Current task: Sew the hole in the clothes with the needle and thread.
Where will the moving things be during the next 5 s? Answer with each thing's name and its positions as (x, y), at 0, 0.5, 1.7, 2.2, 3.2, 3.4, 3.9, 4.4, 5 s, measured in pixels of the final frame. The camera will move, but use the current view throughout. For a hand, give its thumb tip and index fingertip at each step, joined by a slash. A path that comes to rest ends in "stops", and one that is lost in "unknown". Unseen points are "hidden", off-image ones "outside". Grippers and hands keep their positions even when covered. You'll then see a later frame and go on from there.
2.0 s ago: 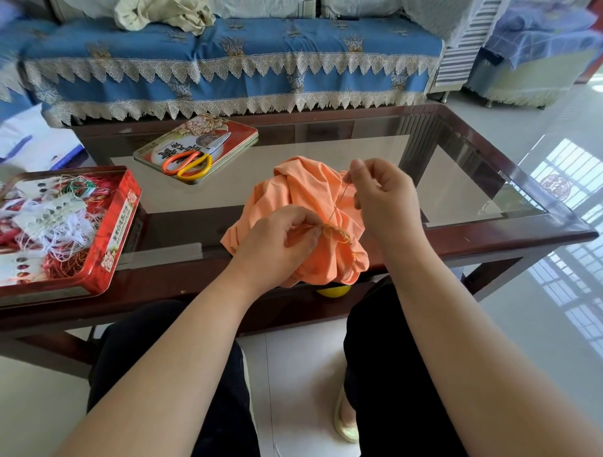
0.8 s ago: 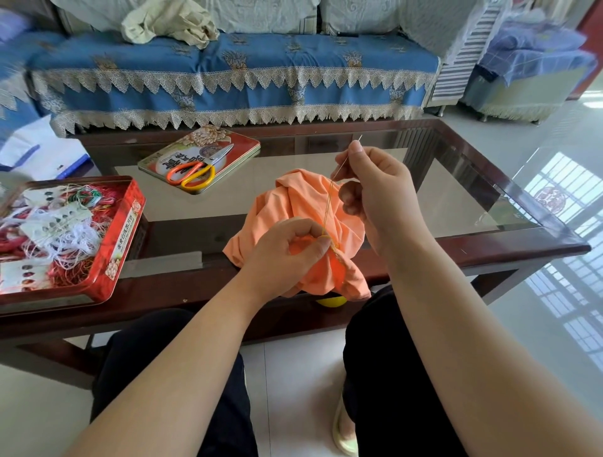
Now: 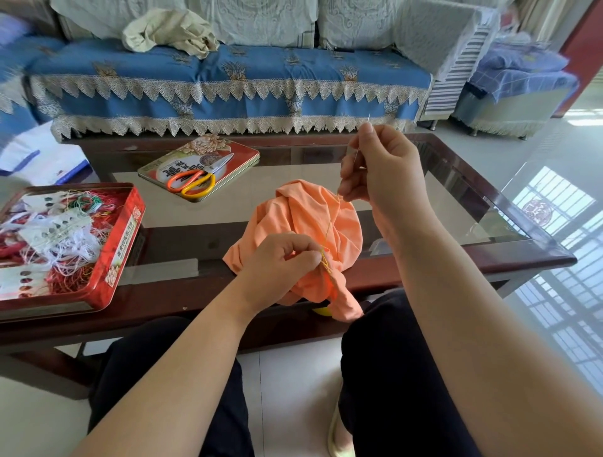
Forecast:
sewing needle with yellow thread: (365, 133) (373, 119) (330, 206) (327, 195) (334, 191) (339, 193) (362, 148) (324, 212) (325, 261)
left hand: (317, 248)/(322, 269) (329, 249)/(332, 271) (317, 226)/(318, 245) (312, 226)/(310, 240) (324, 243)/(320, 238) (319, 234)/(313, 240) (321, 243)/(320, 241) (317, 242)/(318, 242) (312, 248)/(312, 242)
right hand: (366, 126)/(351, 146) (374, 114)/(357, 133) (330, 206)/(327, 218) (328, 194)/(328, 195) (334, 183)/(329, 197) (338, 188)/(337, 202) (361, 151)/(349, 164) (324, 213)/(324, 223) (329, 265)/(330, 267)

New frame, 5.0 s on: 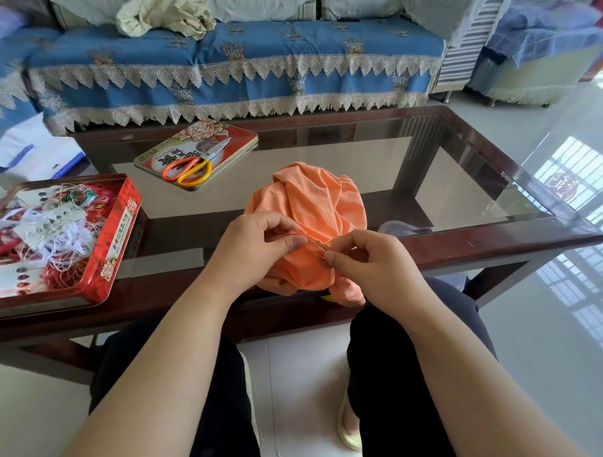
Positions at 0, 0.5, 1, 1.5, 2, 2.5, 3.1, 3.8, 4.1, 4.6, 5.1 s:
orange garment: (307, 222) (308, 224) (305, 220) (304, 216) (303, 217) (303, 223) (297, 220) (296, 219) (295, 218) (293, 219) (291, 222)
sewing needle with yellow thread: (321, 249) (323, 250) (323, 239) (318, 236) (317, 217) (324, 231) (334, 190) (317, 183) (308, 168) (318, 134) (314, 130)
left hand: (308, 236)/(306, 229) (307, 229)/(305, 226) (320, 234)/(318, 232) (312, 229)/(318, 226) (315, 228)/(320, 228) (301, 214)/(306, 213) (307, 216)/(313, 213) (318, 226)/(324, 224) (324, 230)/(328, 232) (327, 232)/(331, 238) (334, 241)/(330, 255)
right hand: (326, 253)/(328, 256) (330, 252)/(330, 254) (329, 242)/(332, 252) (312, 241)/(314, 262) (314, 232)/(318, 247) (324, 235)/(326, 243) (329, 188)/(329, 194) (315, 180)/(309, 198) (305, 166)/(306, 189) (314, 130)/(308, 153) (316, 115)/(305, 137)

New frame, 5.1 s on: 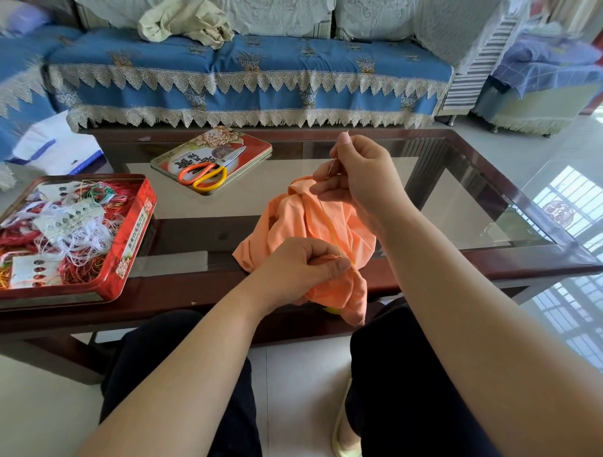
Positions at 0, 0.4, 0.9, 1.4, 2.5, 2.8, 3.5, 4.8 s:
orange garment: (311, 234) (309, 236) (303, 232) (318, 232) stops
sewing needle with yellow thread: (339, 149) (333, 132) (339, 174) (336, 246) (341, 245) (342, 245) (333, 251) (380, 177)
left hand: (351, 255)/(347, 268) (350, 261)/(329, 283) (333, 237)/(334, 245) (326, 239)/(326, 235) (331, 233)/(331, 233) (339, 244)/(342, 243) (327, 234)/(328, 233) (342, 247)/(346, 248)
right hand: (342, 135)/(331, 155) (333, 126)/(320, 147) (337, 184)/(328, 195) (336, 250)/(335, 253) (343, 248)/(342, 254) (347, 243)/(343, 250) (332, 258)/(334, 274) (372, 183)/(358, 200)

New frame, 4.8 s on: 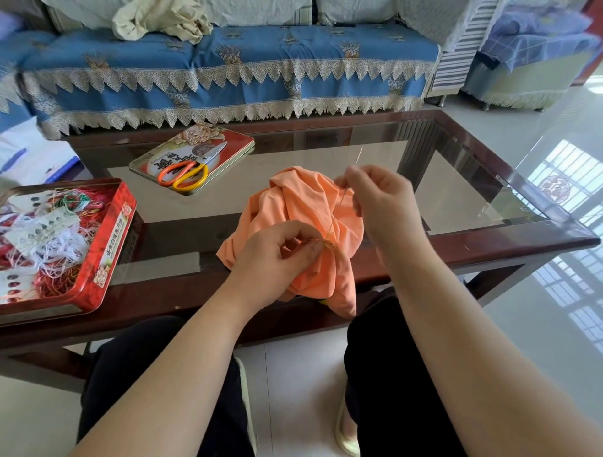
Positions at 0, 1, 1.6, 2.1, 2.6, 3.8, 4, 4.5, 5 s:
sewing needle with yellow thread: (356, 162) (344, 170) (326, 199) (341, 195) (346, 188) (358, 112) (321, 143) (312, 247) (314, 256)
left hand: (321, 239)/(325, 240) (324, 247)/(328, 246) (311, 243)/(324, 240) (319, 257)/(314, 261) (328, 244)/(329, 244) (323, 252)/(327, 253) (317, 246)/(321, 244) (309, 239)/(313, 234) (309, 236)/(309, 236)
right hand: (349, 169)/(335, 188) (342, 169)/(333, 191) (326, 201)/(325, 213) (342, 197)/(338, 206) (343, 196)/(338, 205) (355, 117)/(340, 141) (321, 153)/(310, 175) (313, 254)/(309, 275) (316, 263)/(314, 285)

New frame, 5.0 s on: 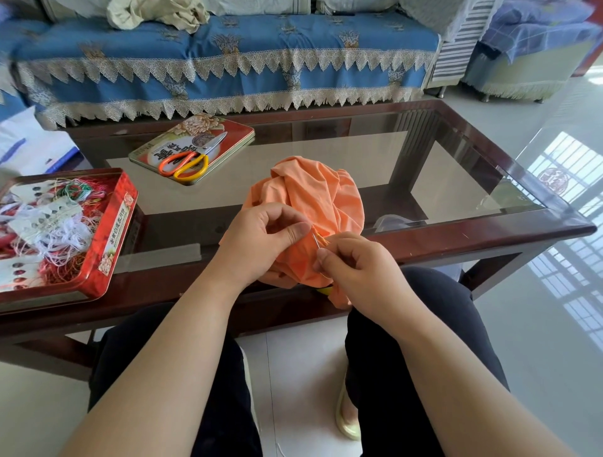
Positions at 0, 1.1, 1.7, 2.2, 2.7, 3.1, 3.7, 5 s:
sewing needle with yellow thread: (317, 242) (319, 243) (327, 234) (316, 241) (319, 228) (323, 218) (347, 181) (348, 187)
left hand: (312, 222)/(312, 222) (314, 224)/(316, 221) (322, 233)/(321, 228) (314, 234)/(320, 229) (321, 235)/(327, 233) (326, 238)/(333, 236) (319, 235)/(323, 236) (336, 242)/(336, 222)
right hand: (319, 248)/(317, 270) (319, 246)/(320, 272) (328, 233)/(322, 254) (314, 251)/(314, 268) (320, 240)/(321, 254) (319, 219)/(321, 225) (344, 181)/(338, 195) (344, 187)/(335, 204)

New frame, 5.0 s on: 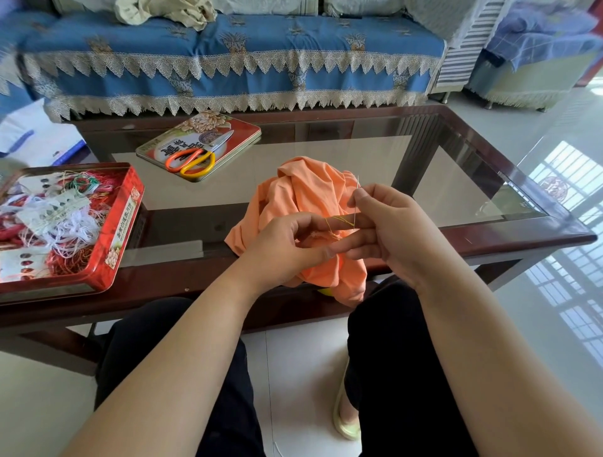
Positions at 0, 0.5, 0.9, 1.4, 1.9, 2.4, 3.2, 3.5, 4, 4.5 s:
sewing needle with yellow thread: (358, 188) (359, 183) (364, 181) (362, 189) (349, 130) (358, 119) (332, 163) (340, 214) (344, 222) (329, 230)
left hand: (344, 242)/(344, 222) (334, 224)/(339, 231) (329, 218)/(340, 228) (329, 229)/(339, 223) (343, 251)/(350, 241) (344, 261)/(349, 258) (335, 238)/(338, 239) (326, 229)/(328, 224) (321, 233)/(320, 221) (316, 220)/(319, 218)
right hand: (353, 188)/(345, 205) (357, 183)/(350, 196) (362, 183)/(353, 199) (359, 189)/(350, 204) (349, 132)/(344, 150) (360, 110)/(351, 129) (331, 173)/(319, 191) (339, 213)/(334, 221) (345, 220)/(343, 226) (333, 238)/(331, 245)

